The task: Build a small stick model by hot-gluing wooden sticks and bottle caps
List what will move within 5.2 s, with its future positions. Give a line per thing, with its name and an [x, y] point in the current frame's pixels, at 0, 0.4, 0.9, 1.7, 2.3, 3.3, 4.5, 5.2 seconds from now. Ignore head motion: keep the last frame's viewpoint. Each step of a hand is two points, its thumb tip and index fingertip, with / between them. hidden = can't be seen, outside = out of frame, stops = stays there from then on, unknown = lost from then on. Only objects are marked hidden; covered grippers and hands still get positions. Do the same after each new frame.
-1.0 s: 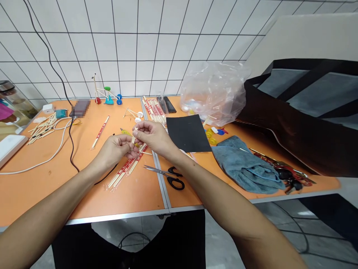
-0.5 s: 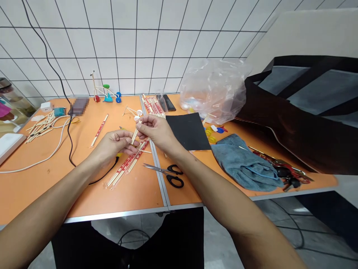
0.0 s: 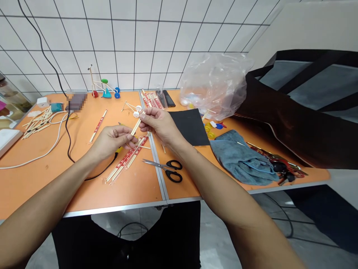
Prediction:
pair of short wooden sticks: [136, 127] [135, 125] [149, 108] [131, 127] [132, 129] [128, 124] [114, 117] [127, 131]
black square sheet: [189, 127] [189, 127] [189, 127] [189, 127] [189, 127] [189, 127] hidden [236, 146]
left hand: [138, 137]/[134, 136] [138, 132]/[134, 134] [104, 101]/[102, 99] [135, 135]/[130, 139] [132, 135]/[132, 140] [126, 129]/[124, 138] [118, 119]/[117, 122] [132, 133]/[125, 142]
right hand: [133, 113]/[140, 116] [134, 109]/[142, 114] [149, 93]/[155, 97] [127, 119]/[135, 119] [128, 120]/[135, 120] [138, 122]/[138, 118] unknown

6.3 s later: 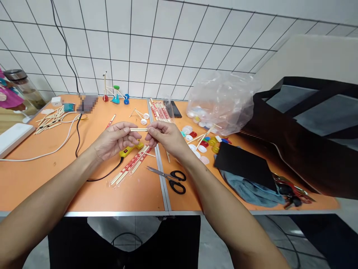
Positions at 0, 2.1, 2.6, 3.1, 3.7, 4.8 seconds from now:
pair of short wooden sticks: [139, 130] [136, 136] [133, 134] [138, 136] [128, 127] [133, 132]
black-handled scissors: [168, 177] [168, 177] [165, 178] [149, 149] [142, 136] [144, 138]
left hand: [134, 130]/[135, 128] [141, 139]/[138, 145] [142, 137]/[137, 141] [145, 141]/[141, 139] [137, 129]/[133, 130] [139, 137]/[136, 138]
right hand: [142, 127]/[147, 132] [180, 180]/[175, 181] [179, 184]/[167, 176] [151, 158]/[150, 146] [135, 146]/[135, 134] [143, 147]/[137, 140]

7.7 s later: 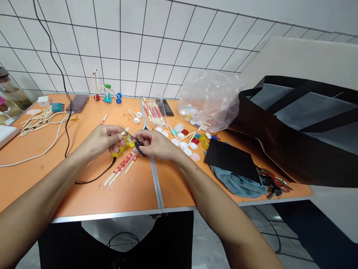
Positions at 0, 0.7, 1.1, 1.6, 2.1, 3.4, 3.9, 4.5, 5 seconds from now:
pair of short wooden sticks: [123, 133] [116, 123] [109, 119] [118, 124] [120, 126] [130, 141] [132, 132] [131, 130] [131, 129]
black-handled scissors: [134, 139] [153, 119] [165, 109] [149, 121] [145, 122] [141, 134] [152, 123] stops
left hand: [124, 140]/[125, 141] [122, 128]/[119, 126] [115, 121]/[113, 119] [123, 129]/[121, 126] [126, 130]/[124, 129] [131, 146]/[130, 150] [132, 136]/[125, 140] [127, 130]/[121, 137] [128, 126]/[123, 130]
right hand: [131, 151]/[129, 143] [144, 126]/[145, 117] [150, 116]/[157, 109] [138, 128]/[143, 121] [141, 134]/[139, 121] [131, 136]/[138, 143] [141, 125]/[145, 133] [140, 125]/[144, 131] [138, 124]/[143, 132]

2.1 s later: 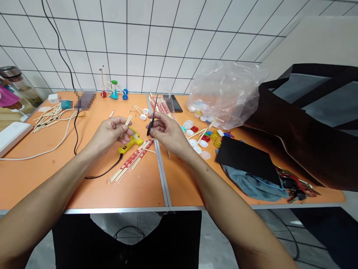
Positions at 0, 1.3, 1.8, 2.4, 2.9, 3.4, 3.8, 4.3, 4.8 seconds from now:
pair of short wooden sticks: [127, 123] [137, 138] [140, 129] [139, 127] [138, 126] [137, 136] [135, 137] [137, 139] [132, 127]
black-handled scissors: [153, 119] [149, 131] [160, 120] [163, 119] [161, 118] [150, 128] [151, 126] [147, 130] [154, 122]
left hand: [133, 128]/[130, 126] [138, 144]/[137, 148] [140, 133]/[132, 137] [135, 127]/[128, 134] [135, 123]/[130, 128] [143, 138]/[138, 144] [141, 133]/[139, 142] [144, 140]/[138, 149] [139, 128]/[134, 131]
right hand: [148, 131]/[146, 118] [138, 133]/[145, 141] [149, 122]/[152, 130] [148, 121]/[151, 129] [146, 120]/[150, 129] [140, 133]/[142, 139] [142, 132]/[146, 139] [139, 136]/[144, 143] [146, 125]/[145, 134]

